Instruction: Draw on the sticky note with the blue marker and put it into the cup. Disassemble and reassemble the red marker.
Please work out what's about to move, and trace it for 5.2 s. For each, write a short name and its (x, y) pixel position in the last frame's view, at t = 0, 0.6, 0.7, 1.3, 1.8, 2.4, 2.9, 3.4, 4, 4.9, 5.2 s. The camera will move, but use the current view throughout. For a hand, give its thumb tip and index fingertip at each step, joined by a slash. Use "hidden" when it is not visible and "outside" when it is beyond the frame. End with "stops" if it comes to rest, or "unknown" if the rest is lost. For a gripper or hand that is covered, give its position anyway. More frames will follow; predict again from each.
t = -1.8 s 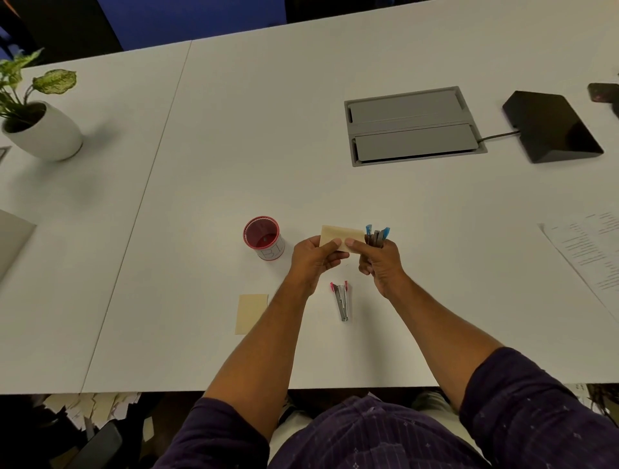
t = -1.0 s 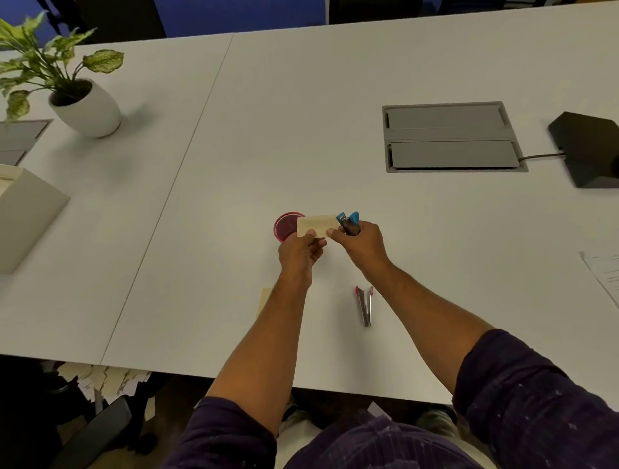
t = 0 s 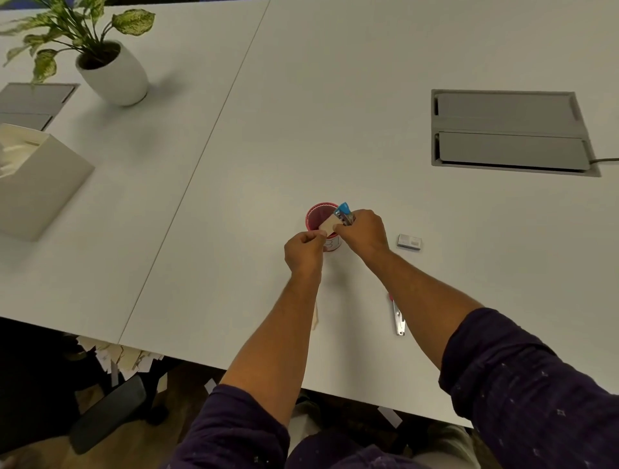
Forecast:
blue-tipped metal stapler: (345, 214) (350, 226) (355, 228) (422, 243) (502, 301) (504, 322) (506, 338) (512, 359) (503, 337) stops
red-tipped metal stapler: (399, 317) (399, 317) (399, 317) (399, 317) (399, 317) (399, 317) (399, 317) (413, 316) (403, 314) (408, 284) (410, 280)
left hand: (323, 233)/(322, 233) (325, 233)/(321, 232) (326, 232)/(321, 233) (387, 237)/(383, 243) (423, 276)/(421, 287) (432, 312)/(437, 316) (432, 312)/(435, 315) (408, 290)/(400, 299) (387, 307)/(393, 311) (395, 282)/(406, 284) (397, 273)/(406, 275)
right hand: (337, 222)/(346, 220) (338, 229)/(347, 221) (338, 231)/(347, 221) (394, 238)/(379, 246) (436, 278)/(436, 295) (456, 313)/(457, 320) (450, 313)/(452, 317) (426, 294)/(429, 299) (396, 306)/(412, 305) (400, 287)/(405, 273) (405, 280)/(399, 265)

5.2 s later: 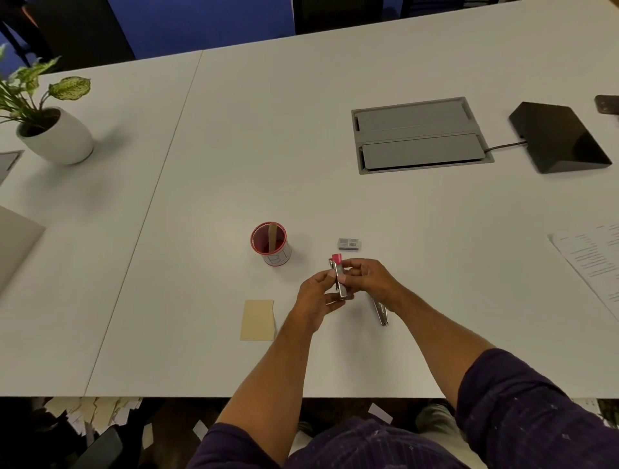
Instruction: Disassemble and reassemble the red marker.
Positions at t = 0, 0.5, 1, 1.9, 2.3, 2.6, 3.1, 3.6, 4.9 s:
red-tipped metal stapler: (339, 277) (342, 264) (341, 252) (337, 249) (328, 259) (335, 265) (347, 248) (349, 249) (338, 247)
left hand: (333, 273)/(342, 273) (338, 256)/(342, 254) (333, 246)/(337, 246) (312, 247)/(323, 248) (329, 253)/(338, 251) (341, 256)/(352, 262) (345, 260)/(355, 247) (344, 263)/(348, 254) (337, 266)/(336, 253)
right hand: (338, 277)/(334, 266) (340, 247)/(330, 250) (345, 234)/(338, 240) (361, 231)/(353, 237) (357, 237)/(351, 241) (357, 239)/(347, 248) (363, 250)/(356, 259) (364, 249)/(355, 258) (362, 236)/(356, 243)

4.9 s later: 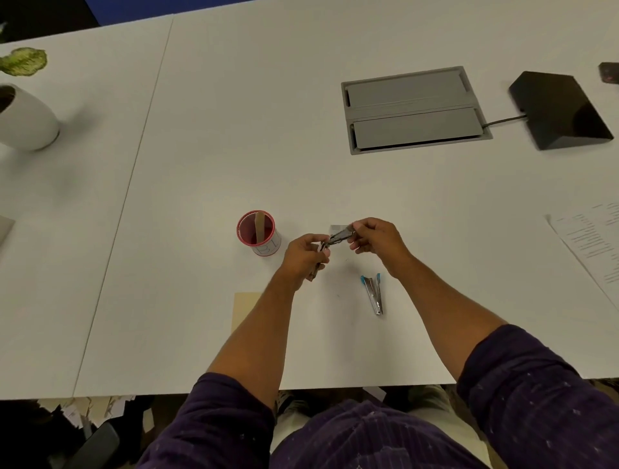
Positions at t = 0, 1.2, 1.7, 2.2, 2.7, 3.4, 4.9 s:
red-tipped metal stapler: (329, 243) (337, 256) (338, 260) (336, 253) (335, 256) stops
tiny piece of staples: hidden (316, 300) (316, 300) (316, 300) (316, 300) (316, 300) (312, 286)
left hand: (329, 256)/(328, 242) (326, 266)/(333, 248) (327, 268)/(328, 256) (327, 262)/(326, 254) (317, 259)/(315, 253) (319, 260)/(323, 254) (308, 286)/(310, 286)
right hand: (355, 224)/(349, 231) (348, 261)/(346, 256) (351, 249)/(351, 258) (355, 247)/(356, 244) (359, 254)/(356, 249) (386, 267)/(374, 265) (315, 286)/(315, 287)

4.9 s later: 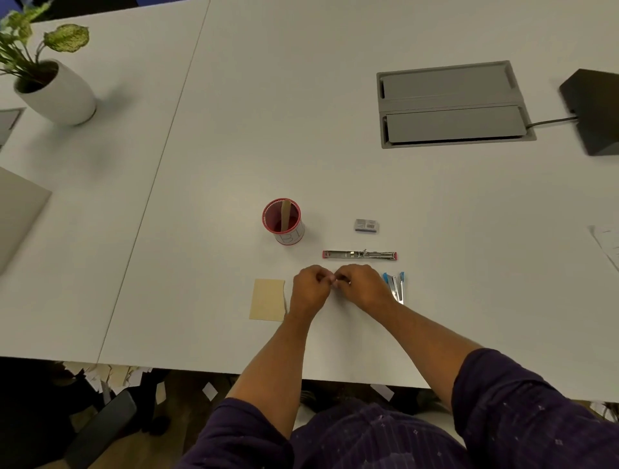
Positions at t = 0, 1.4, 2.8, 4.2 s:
left hand: (330, 278)/(332, 278) (283, 236)/(281, 225) (354, 236)/(360, 223) (356, 237)/(360, 223)
right hand: (337, 279)/(336, 280) (298, 213)/(292, 211) (383, 231)/(378, 225) (387, 233)/(381, 228)

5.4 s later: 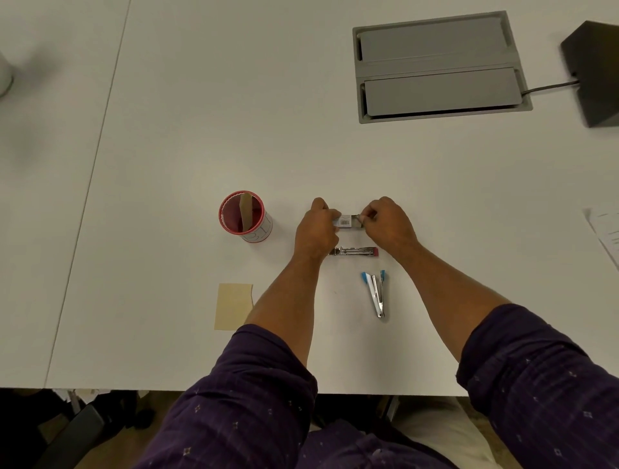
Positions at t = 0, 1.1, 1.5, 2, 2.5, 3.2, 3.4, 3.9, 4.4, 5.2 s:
strip of staples: hidden hidden hidden hidden hidden hidden hidden (372, 225) (367, 240) (381, 245)
left hand: (332, 232)/(335, 214) (330, 232)/(335, 214) (331, 232)/(336, 215) (330, 232)/(336, 215) (332, 230)/(335, 216) (330, 229)/(333, 216) (330, 228)/(333, 217) (332, 235)/(332, 222) (333, 253)/(336, 246) (326, 266)/(351, 234)
right hand: (365, 218)/(364, 221) (368, 215)/(368, 208) (376, 217)/(370, 209) (366, 224)/(368, 223) (354, 225)/(354, 222) (356, 229)/(359, 215) (357, 231)/(359, 219) (372, 230)/(376, 223) (366, 245)/(365, 241) (377, 248)/(377, 244)

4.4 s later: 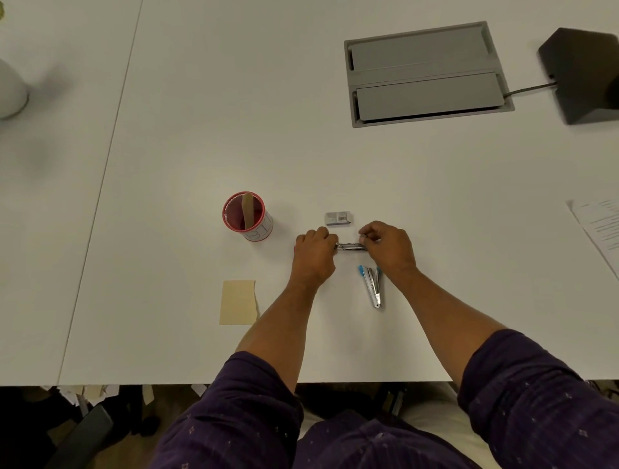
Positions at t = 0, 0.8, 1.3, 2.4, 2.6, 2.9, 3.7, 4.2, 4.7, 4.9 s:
red-tipped metal stapler: (346, 247) (352, 242) (343, 237) (342, 228) (342, 227) (338, 228) (345, 234) (343, 239) (338, 244) (344, 244)
strip of staples: (363, 235) (376, 238) (361, 218) (362, 222) (362, 219) (359, 223) (367, 229) hidden hidden hidden
left hand: (331, 248)/(333, 242) (324, 259)/(346, 229) (323, 252)/(331, 233) (337, 237)/(337, 223) (338, 235)/(337, 222) (339, 236)/(337, 222) (343, 245)/(338, 230) (334, 246)/(336, 239) (337, 251)/(335, 239) (341, 251)/(342, 229)
right hand: (362, 240)/(361, 236) (371, 242)/(371, 238) (354, 223)/(354, 219) (355, 230)/(352, 222) (354, 226)/(352, 219) (349, 229)/(345, 221) (353, 239)/(359, 227) (349, 230)/(350, 224) (345, 234)/(349, 235) (354, 225)/(355, 235)

